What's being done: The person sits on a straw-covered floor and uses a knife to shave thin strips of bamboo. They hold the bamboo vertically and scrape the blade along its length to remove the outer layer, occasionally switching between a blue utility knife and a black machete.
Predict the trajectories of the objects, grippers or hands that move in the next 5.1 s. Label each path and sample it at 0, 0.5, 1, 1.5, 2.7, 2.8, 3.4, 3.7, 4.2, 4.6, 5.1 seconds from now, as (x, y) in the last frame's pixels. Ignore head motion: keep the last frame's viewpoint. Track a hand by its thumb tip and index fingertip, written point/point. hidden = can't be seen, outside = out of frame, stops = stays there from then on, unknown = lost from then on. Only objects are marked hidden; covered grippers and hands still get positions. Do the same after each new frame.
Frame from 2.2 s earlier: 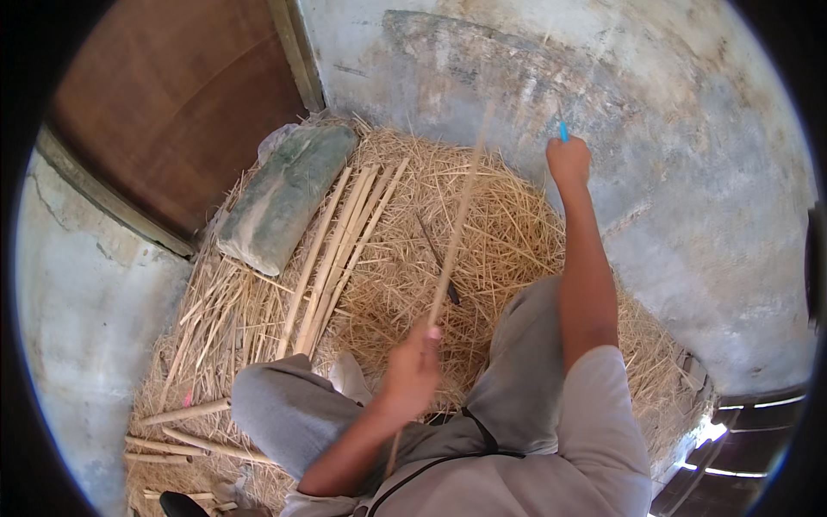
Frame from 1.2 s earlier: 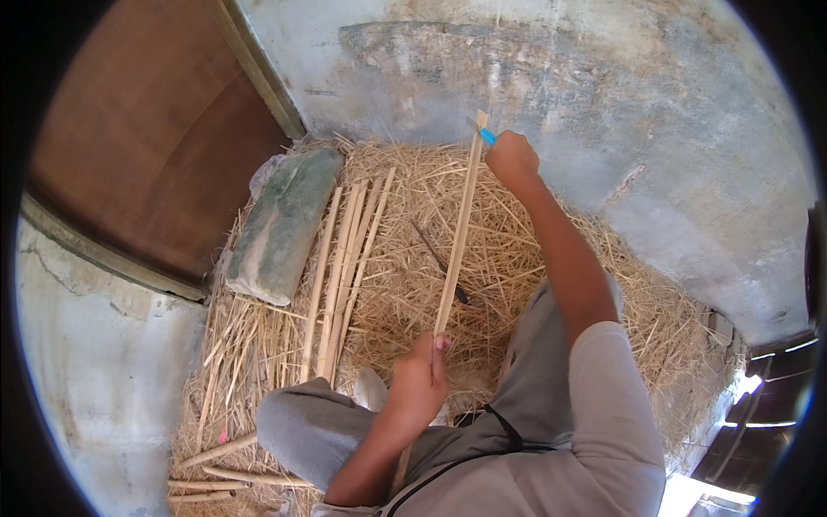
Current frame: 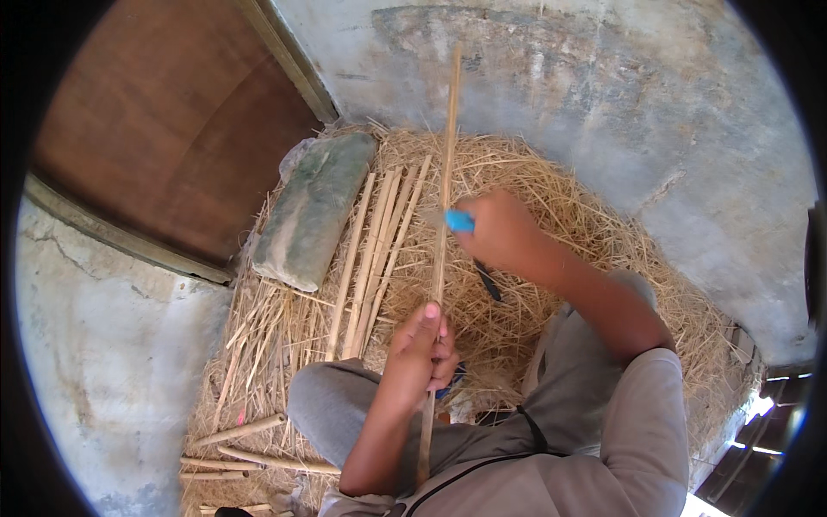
long flat bamboo strip: (439, 265) (455, 272) (428, 262) (444, 264) (463, 282) (463, 282) (445, 267) (432, 266) (458, 261) (422, 261) (457, 272)
blue utility knife: (468, 225) (502, 146) (456, 241) (473, 232) (502, 195) (503, 189) (474, 256) (470, 225) (523, 169) (455, 268) (489, 163)
left hand: (430, 303)/(441, 331) (440, 314)/(450, 346) (414, 312)/(425, 347) (421, 330)/(433, 369) (450, 341)/(444, 377) (451, 341)/(444, 379) (432, 313)/(439, 346) (425, 304)/(434, 326) (446, 318)/(453, 338) (417, 306)/(427, 326) (445, 318)/(456, 335)
right hand: (459, 230)/(466, 230) (497, 152)/(507, 166) (462, 244)/(470, 245) (490, 233)/(493, 234) (521, 194)/(524, 197) (524, 190)/(526, 192) (478, 262)/(482, 257) (475, 236)/(480, 234) (505, 176)/(514, 191) (459, 270)/(462, 263) (492, 185)/(498, 189)

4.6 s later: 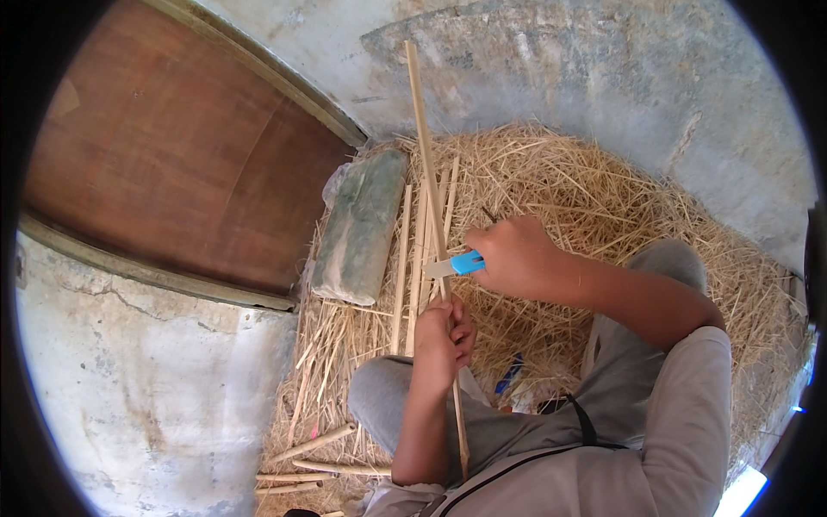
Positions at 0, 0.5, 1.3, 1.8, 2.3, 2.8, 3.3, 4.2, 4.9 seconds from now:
long flat bamboo strip: (442, 258) (480, 263) (479, 267) (471, 267) (492, 260) (506, 279) (495, 260) (522, 275) (505, 279)
blue utility knife: (479, 260) (494, 154) (573, 98) (497, 180) (525, 113) (607, 72) (528, 128) (616, 67) (536, 140)
left hand: (444, 300)/(456, 318) (474, 309)/(488, 324) (468, 341)/(490, 357) (476, 324)/(480, 353) (495, 334)/(490, 356) (502, 356)/(498, 375) (500, 338)/(482, 358) (521, 354)/(507, 370) (507, 347)/(499, 357)
right hand: (484, 261)/(486, 254) (503, 174)/(510, 176) (564, 112)/(567, 120) (500, 185)/(512, 189) (523, 119)/(531, 126) (588, 80)/(594, 96) (515, 134)/(529, 145) (597, 75)/(603, 90) (543, 145)/(551, 153)

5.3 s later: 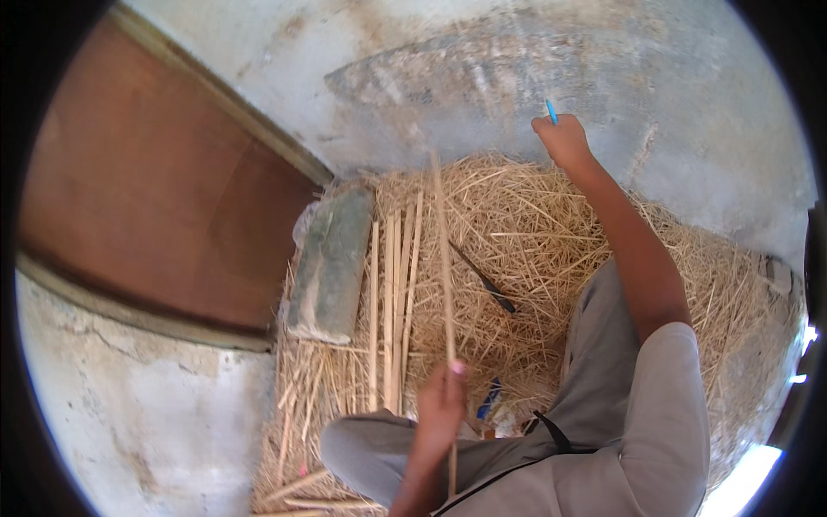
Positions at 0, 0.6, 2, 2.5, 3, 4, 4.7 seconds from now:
long flat bamboo strip: (448, 310) (408, 288) (441, 280) (475, 292) (517, 296) (451, 280) (420, 267)
blue utility knife: (553, 116) (433, 263) (460, 186) (570, 93) (541, 93) (484, 149) (433, 216)
left hand: (461, 365)/(463, 380) (418, 315)/(430, 335) (455, 336)/(455, 359) (487, 363)/(487, 381) (512, 382)/(498, 394) (455, 322)/(470, 340) (440, 323)/(450, 334)
right hand: (533, 123)/(543, 141) (433, 264)/(437, 260) (459, 190)/(465, 189) (541, 98)/(548, 116) (531, 108)/(541, 118) (461, 153)/(471, 166) (436, 216)/(435, 209)

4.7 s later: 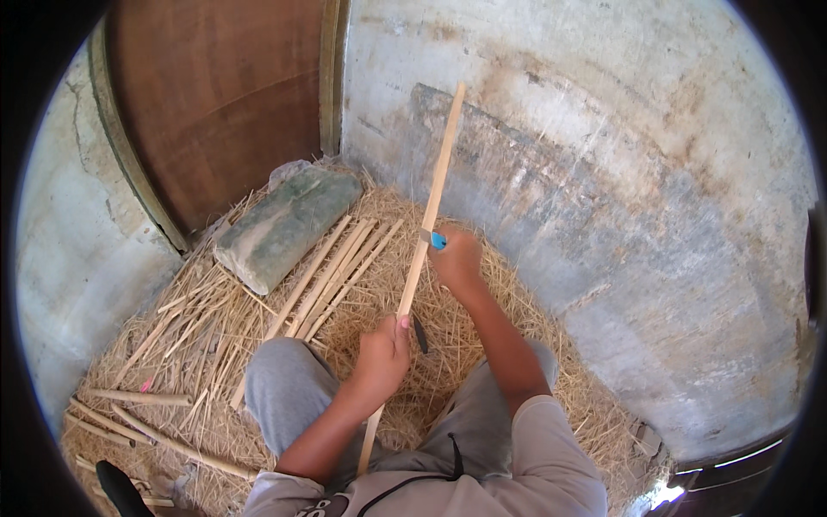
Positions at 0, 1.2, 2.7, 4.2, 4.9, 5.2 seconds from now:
long flat bamboo strip: (415, 271) (410, 258) (368, 278) (395, 282) (409, 279) (408, 277)
blue utility knife: (442, 243) (426, 253) (457, 322) stops
large black knife: (417, 327) (417, 327) (410, 306) (372, 262) (421, 198) (385, 239)
left hand: (407, 320)/(402, 334) (398, 326)/(399, 346) (363, 309)/(374, 325) (385, 313)/(388, 341) (394, 318)/(398, 345) (393, 315)/(396, 342)
right hand: (432, 245)/(435, 240) (416, 250)/(421, 254) (412, 337)/(421, 332) (434, 258)/(442, 258) (446, 246)/(451, 252) (430, 264)/(439, 266)

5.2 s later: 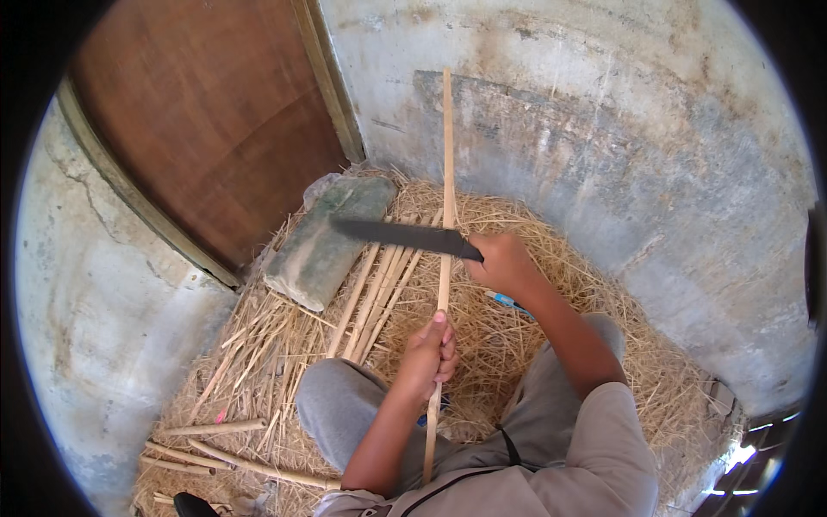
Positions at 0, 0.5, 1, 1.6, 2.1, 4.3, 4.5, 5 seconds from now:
long flat bamboo strip: (446, 271) (463, 278) (483, 285) (499, 297) (522, 275) (432, 312) (453, 289) (469, 242)
large black knife: (416, 238) (480, 196) (515, 165) (550, 138) (574, 122) (542, 205) (510, 282) (479, 319)
left hand: (437, 313)/(444, 340) (454, 312)/(459, 338) (470, 329)/(474, 356) (485, 339)/(486, 364) (492, 349)/(490, 375) (415, 397)/(417, 422) (425, 356)/(429, 382) (449, 301)/(462, 325)
right hand: (469, 252)/(479, 253) (476, 234)/(480, 240) (520, 204)/(524, 213) (543, 190)/(544, 202) (564, 169)/(566, 180) (528, 218)/(535, 226) (495, 295)/(507, 294) (520, 318)/(522, 311)

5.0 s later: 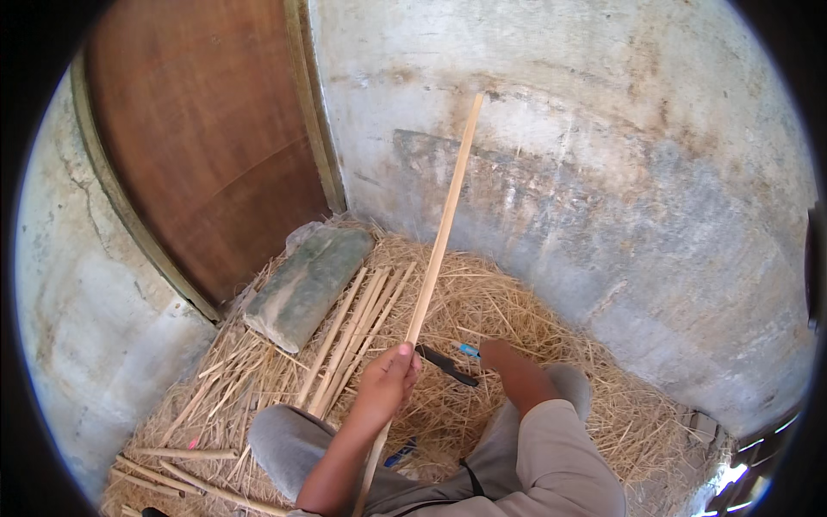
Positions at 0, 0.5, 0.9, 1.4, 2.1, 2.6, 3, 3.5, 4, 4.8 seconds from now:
long flat bamboo strip: (425, 295) (381, 316) (378, 311) (377, 315) (397, 318) (426, 329) (440, 312) (439, 312) (431, 304) (429, 308)
blue utility knife: (474, 352) (459, 355) (455, 365) (455, 303) (401, 320) (455, 252) (450, 240) (431, 282) (407, 272) (427, 254)
left hand: (405, 346)/(418, 369) (365, 256)/(379, 261) (360, 268)/(371, 271) (371, 311)/(384, 317) (391, 353)/(400, 368) (415, 360)/(422, 376) (420, 366)/(428, 381) (421, 365)/(430, 381) (415, 358)/(424, 376) (411, 362)/(420, 380)
right hand: (487, 365)/(490, 359) (478, 366)/(478, 354) (479, 372)/(476, 352) (460, 302)/(462, 299) (428, 288)/(435, 290) (474, 242)/(475, 240) (474, 220)/(478, 223) (480, 269)/(485, 273) (464, 276)/(466, 273) (458, 257)/(462, 255)

